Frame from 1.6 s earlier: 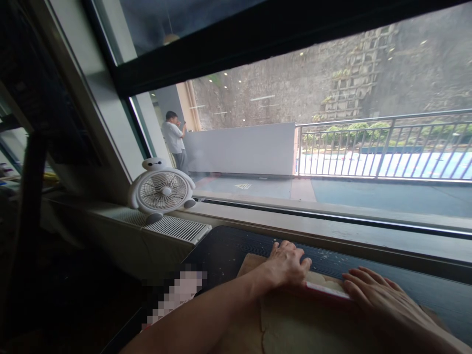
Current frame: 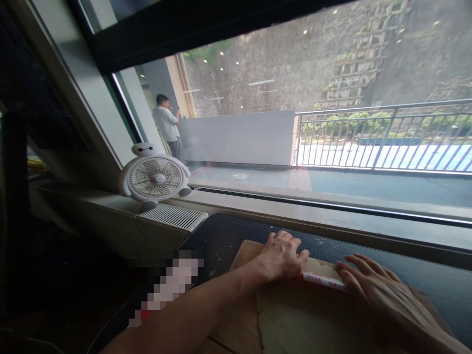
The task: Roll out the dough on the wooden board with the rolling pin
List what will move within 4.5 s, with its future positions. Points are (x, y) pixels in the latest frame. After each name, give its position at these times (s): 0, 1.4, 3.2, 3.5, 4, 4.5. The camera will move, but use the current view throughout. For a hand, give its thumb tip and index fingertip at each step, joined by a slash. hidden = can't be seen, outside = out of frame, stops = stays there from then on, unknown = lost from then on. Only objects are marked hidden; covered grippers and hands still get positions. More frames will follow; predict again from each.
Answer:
wooden rolling pin with red and white label: (324, 281) (317, 273) (324, 281) (335, 307) outside outside
left hand: (308, 252)/(301, 247) (304, 244)/(300, 238) (303, 255)/(292, 251) (312, 282)/(298, 273) outside/(302, 335) (324, 348)/(304, 321)
right hand: (350, 284)/(338, 272) (341, 265)/(333, 258) (354, 286)/(347, 278) (377, 323)/(361, 307) outside outside

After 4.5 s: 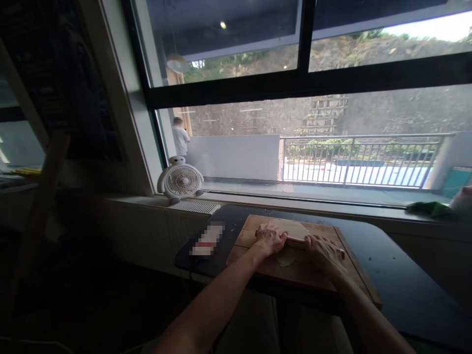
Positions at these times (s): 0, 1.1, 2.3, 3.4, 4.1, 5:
left hand: (288, 233)/(281, 235) (286, 238)/(282, 242) (284, 241)/(280, 246) (281, 234)/(278, 239) (274, 235)/(273, 238) (267, 231)/(265, 232)
right hand: (309, 239)/(310, 245) (308, 243)/(307, 245) (313, 248)/(311, 249) (314, 238)/(315, 246) (313, 240)/(313, 250) (306, 235)/(308, 246)

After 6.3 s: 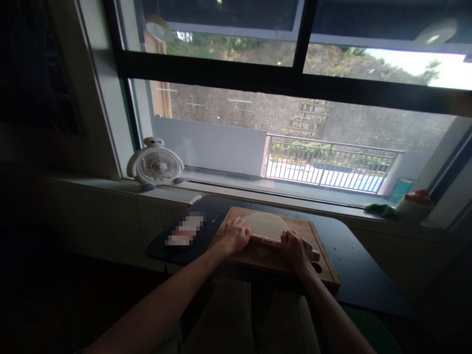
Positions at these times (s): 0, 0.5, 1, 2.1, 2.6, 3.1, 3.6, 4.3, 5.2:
left hand: (250, 229)/(249, 229) (258, 223)/(255, 225) (258, 229)/(258, 229) (259, 218)/(254, 218) (258, 225)/(254, 228) (259, 222)/(255, 222) (260, 229)/(256, 232) unknown
right hand: (285, 232)/(286, 240) (284, 224)/(285, 232) (285, 230)/(285, 239) (284, 221)/(284, 227) (285, 226)/(285, 234) (285, 222)/(285, 229) (286, 230)/(286, 238) (285, 222)/(285, 231) (287, 227)/(287, 234)

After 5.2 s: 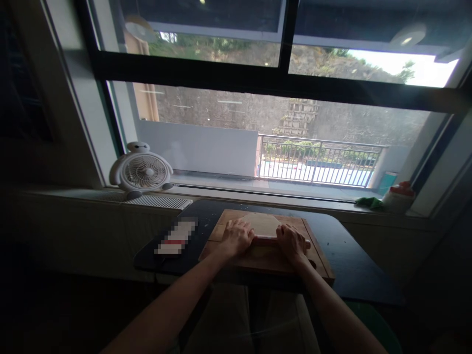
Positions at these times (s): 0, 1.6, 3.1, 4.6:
wooden rolling pin with red and white label: (267, 240) (271, 244) (274, 243) (249, 238)
right hand: (281, 227)/(281, 233) (276, 252)/(276, 243) (283, 244)/(283, 252) (273, 221)/(271, 220)

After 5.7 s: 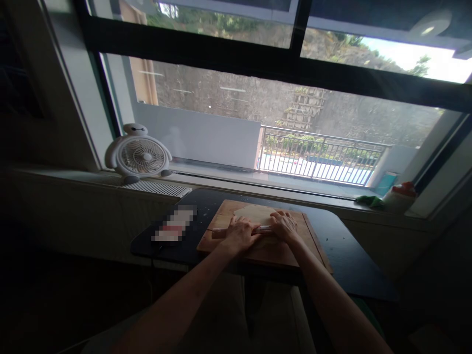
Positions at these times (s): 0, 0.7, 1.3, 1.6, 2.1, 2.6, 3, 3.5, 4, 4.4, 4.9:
left hand: (264, 234)/(261, 229) (267, 231)/(256, 233) (267, 234)/(257, 230) (268, 237)/(257, 231) (265, 235)/(257, 229) (266, 237)/(258, 230) (263, 234)/(257, 228) (264, 236)/(259, 230) (263, 236)/(259, 231) (263, 232)/(261, 223) (259, 227)/(255, 221)

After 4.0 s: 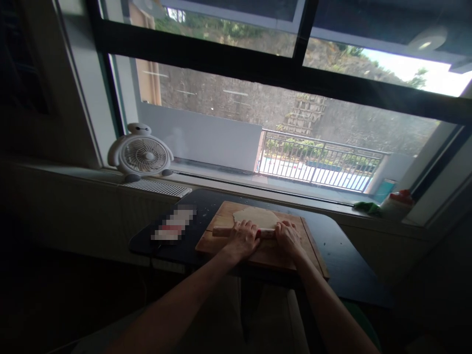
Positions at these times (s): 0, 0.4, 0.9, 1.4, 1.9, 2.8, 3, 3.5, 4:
wooden rolling pin with red and white label: (257, 234) (257, 229) (258, 234) (259, 225) (257, 232) (257, 231) stops
left hand: (261, 238)/(257, 233) (261, 234)/(259, 226) (257, 229)/(253, 224) (257, 216)/(252, 220) (248, 227)/(247, 223) (250, 222)/(248, 225) (251, 220)/(246, 224) (250, 214)/(245, 217) (251, 226)/(247, 219)
right hand: (279, 226)/(276, 229) (278, 224)/(278, 228) (276, 235)/(276, 231) (275, 221)/(275, 227) (274, 230)/(277, 225) (275, 226)/(274, 228) (275, 224)/(275, 229) (275, 219)/(276, 226) (274, 224)/(274, 228)

